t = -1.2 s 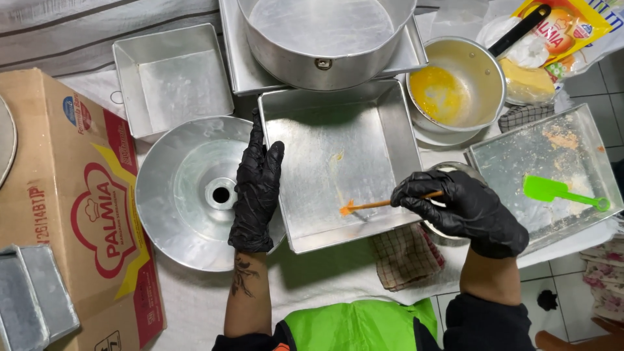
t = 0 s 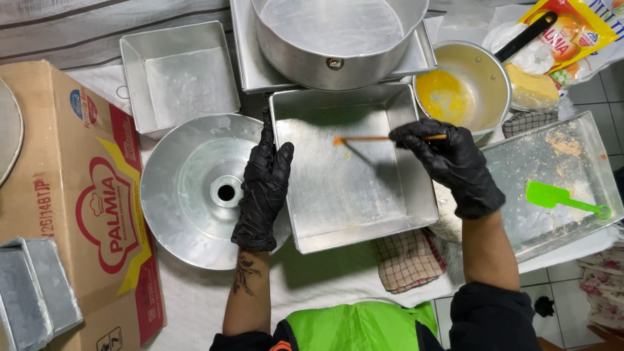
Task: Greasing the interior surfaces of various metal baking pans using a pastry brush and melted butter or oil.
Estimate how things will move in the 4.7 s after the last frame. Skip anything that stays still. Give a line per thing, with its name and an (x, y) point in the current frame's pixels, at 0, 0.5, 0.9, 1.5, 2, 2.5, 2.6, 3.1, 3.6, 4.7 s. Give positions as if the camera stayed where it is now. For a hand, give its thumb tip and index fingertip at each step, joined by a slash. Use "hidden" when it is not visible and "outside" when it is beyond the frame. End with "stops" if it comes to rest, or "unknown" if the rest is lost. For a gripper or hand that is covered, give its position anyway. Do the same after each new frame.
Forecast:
orange pastry brush with wooden handle: (388, 138) (392, 155) (405, 200) (404, 195) (403, 174) (395, 137) (399, 174) (405, 147) (407, 110) (377, 122)
left hand: (301, 138)/(279, 132) (296, 135)/(278, 127) (292, 137)/(272, 119) (297, 136)/(279, 126) (300, 133)/(279, 125) (301, 133)/(282, 127) (300, 133)/(282, 126) (298, 133)/(280, 127) (299, 138)/(281, 130) (299, 134)/(278, 119)
right hand: (400, 141)/(393, 140) (402, 155)/(397, 154) (413, 187)/(408, 184) (406, 177)/(405, 184) (401, 158)/(401, 172) (395, 126)/(392, 135) (394, 157)/(394, 170) (407, 129)/(403, 143) (403, 109)/(404, 116) (375, 123)/(369, 127)

